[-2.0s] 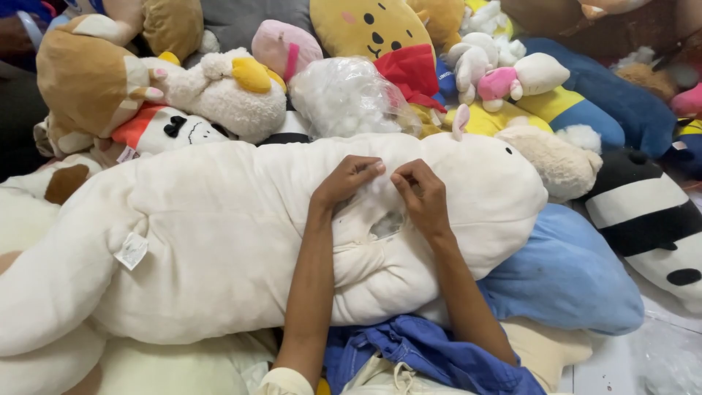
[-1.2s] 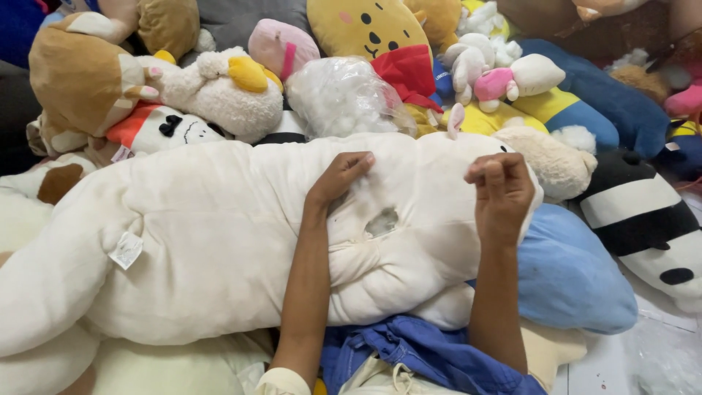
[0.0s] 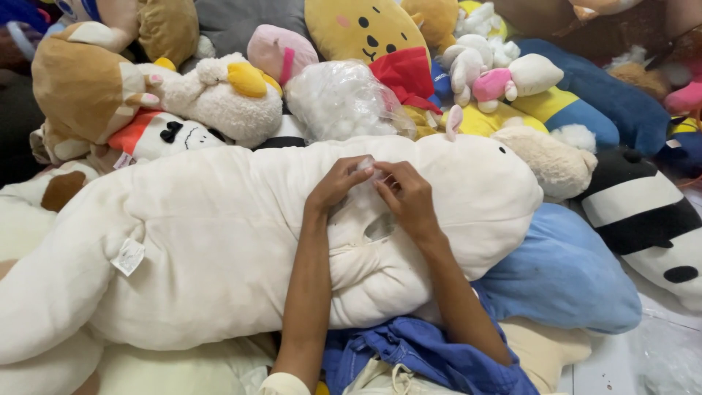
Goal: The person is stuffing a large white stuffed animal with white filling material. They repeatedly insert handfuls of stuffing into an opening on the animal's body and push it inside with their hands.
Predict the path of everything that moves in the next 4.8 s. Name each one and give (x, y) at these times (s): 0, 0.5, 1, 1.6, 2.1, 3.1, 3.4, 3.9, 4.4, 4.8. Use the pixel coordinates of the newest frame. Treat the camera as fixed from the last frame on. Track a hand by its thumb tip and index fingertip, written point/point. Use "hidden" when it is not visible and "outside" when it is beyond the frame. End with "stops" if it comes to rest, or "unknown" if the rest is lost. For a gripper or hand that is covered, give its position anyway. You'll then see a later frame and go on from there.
wad of white stuffing: (369, 173) (373, 185) (366, 186) (367, 176) (364, 173) (366, 176) (363, 175) (366, 174) (357, 163) (367, 180)
left hand: (377, 168)/(377, 177) (380, 174)/(380, 184) (376, 171)/(383, 173) (379, 171)/(378, 179) (378, 163)/(378, 169) (385, 183)/(380, 184) (380, 178)/(377, 180) (382, 175)/(386, 178) (370, 159)/(370, 167) (381, 166)/(381, 173)
right hand: (374, 180)/(375, 164) (387, 173)/(391, 176) (443, 160)/(441, 160) (393, 176)/(390, 180) (398, 231)/(400, 226) (378, 188)/(384, 173) (385, 183)/(388, 184) (376, 188)/(383, 187) (365, 215)/(364, 219) (371, 230)/(370, 228)

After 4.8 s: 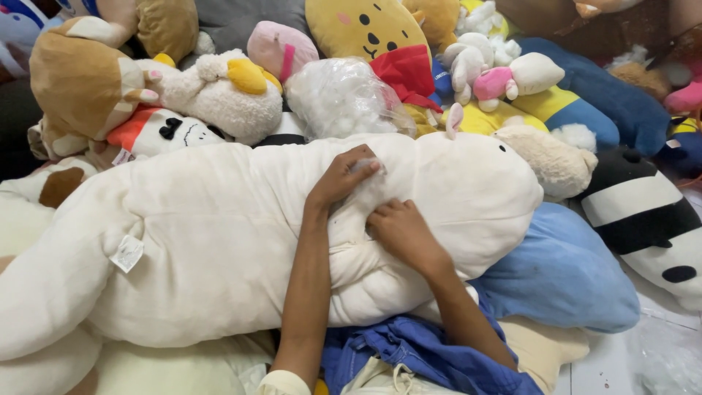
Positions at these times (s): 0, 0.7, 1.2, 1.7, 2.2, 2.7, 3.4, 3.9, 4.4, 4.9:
wad of white stuffing: (369, 178) (369, 180) (363, 173) (369, 174) (363, 163) (358, 164) (366, 166) (366, 170) (356, 164) (369, 178)
left hand: (383, 164)/(383, 170) (385, 169)/(381, 181) (378, 164)/(377, 176) (379, 162)/(377, 168) (371, 150)/(375, 162) (368, 157)/(375, 150) (366, 147)/(372, 168) (376, 155)/(376, 166) (364, 154)/(368, 158) (372, 161)/(377, 172)
right hand: (372, 228)/(371, 226) (387, 227)/(376, 225) (368, 186)/(375, 181) (395, 178)/(396, 181) (379, 224)/(370, 226) (374, 234)/(378, 235) (363, 167)/(367, 154) (395, 167)/(402, 170) (396, 209)/(388, 204) (375, 184)/(379, 161)

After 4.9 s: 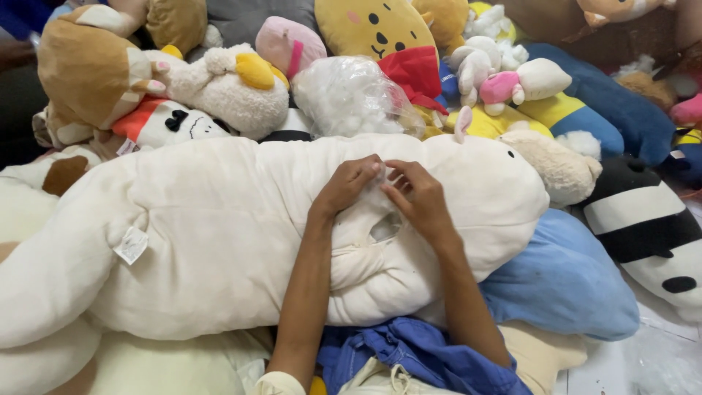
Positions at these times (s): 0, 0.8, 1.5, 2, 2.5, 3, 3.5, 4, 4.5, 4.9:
right hand: (382, 186)/(387, 163) (422, 164)/(422, 166) (391, 228)/(376, 226) (379, 184)/(385, 176) (410, 180)/(407, 186) (387, 226)/(375, 228) (379, 180)/(384, 159) (390, 172)/(393, 175) (426, 183)/(431, 180) (384, 231)/(378, 235)

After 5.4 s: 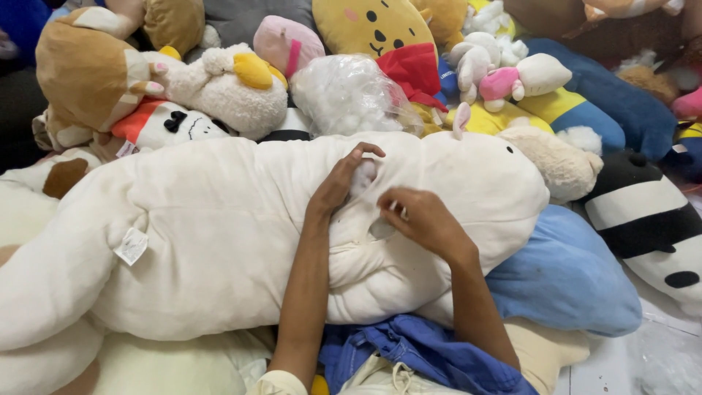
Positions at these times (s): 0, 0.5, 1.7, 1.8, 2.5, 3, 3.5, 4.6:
wad of white stuffing: (363, 174) (369, 168) (364, 170) (364, 169) (360, 165) (360, 166) (354, 163) (360, 164)
left hand: (358, 150)/(383, 154) (390, 174)/(386, 151) (383, 164)/(382, 167) (383, 163)/(383, 168) (378, 160)/(382, 156) (384, 169)/(378, 153) (371, 155)/(374, 155) (368, 177)/(356, 125)
right hand: (383, 214)/(380, 207) (381, 160)/(386, 158) (394, 162)/(394, 164) (406, 158)/(404, 160) (380, 223)/(382, 226) (378, 163)/(382, 159) (432, 173)/(438, 168) (371, 168)/(373, 150)

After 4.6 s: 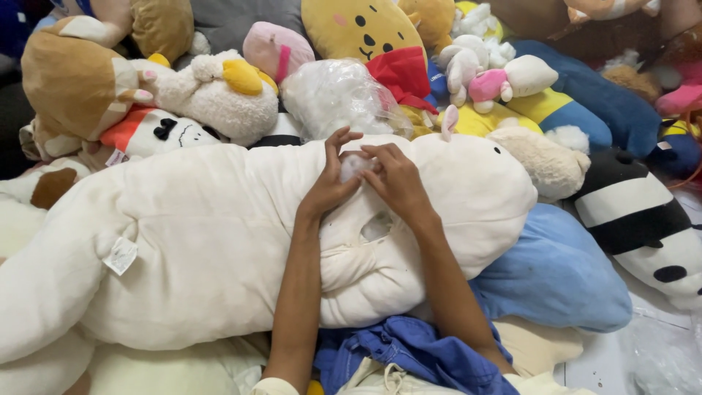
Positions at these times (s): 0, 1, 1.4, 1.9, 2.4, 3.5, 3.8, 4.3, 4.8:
left hand: (360, 179)/(347, 128) (352, 153)/(355, 140) (355, 164)/(351, 129) (367, 168)/(365, 139) (368, 162)/(363, 162) (364, 167)/(360, 148) (368, 168)/(361, 150) (366, 164)/(364, 157) (366, 170)/(361, 151)
right hand: (362, 171)/(364, 152) (387, 217)/(382, 211) (384, 204)/(377, 195) (365, 170)/(368, 165) (376, 168)/(377, 173) (378, 211)/(371, 207) (364, 171)/(372, 147) (411, 155)/(411, 157) (375, 232)/(363, 229)

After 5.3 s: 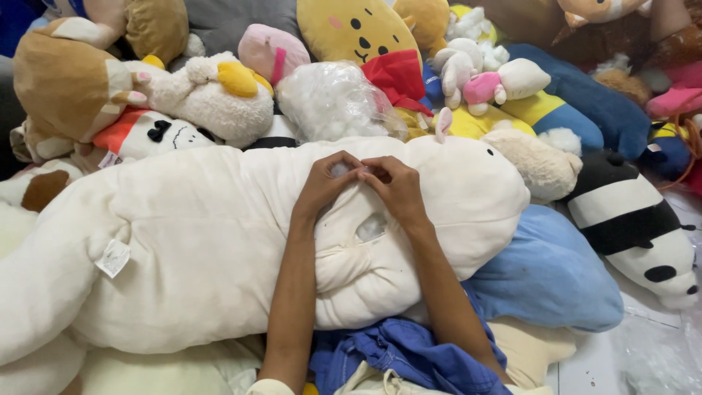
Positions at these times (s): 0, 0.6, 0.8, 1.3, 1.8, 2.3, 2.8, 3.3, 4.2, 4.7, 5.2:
left hand: (369, 173)/(364, 166) (360, 160)/(355, 157) (362, 162)/(359, 158) (369, 171)/(363, 150) (356, 154)/(361, 165) (336, 180)/(346, 139) (352, 172)/(350, 140) (366, 167)/(365, 168) (353, 174)/(355, 152) (359, 172)/(357, 150) (349, 165)/(354, 155)
right hand: (360, 175)/(364, 162) (394, 198)/(399, 194) (380, 221)/(374, 218) (365, 176)/(366, 163) (414, 162)/(419, 160) (376, 230)/(365, 226) (355, 168)/(359, 164) (396, 153)/(391, 154) (378, 236)/(363, 225) (363, 172)/(366, 168) (448, 174)/(454, 170)

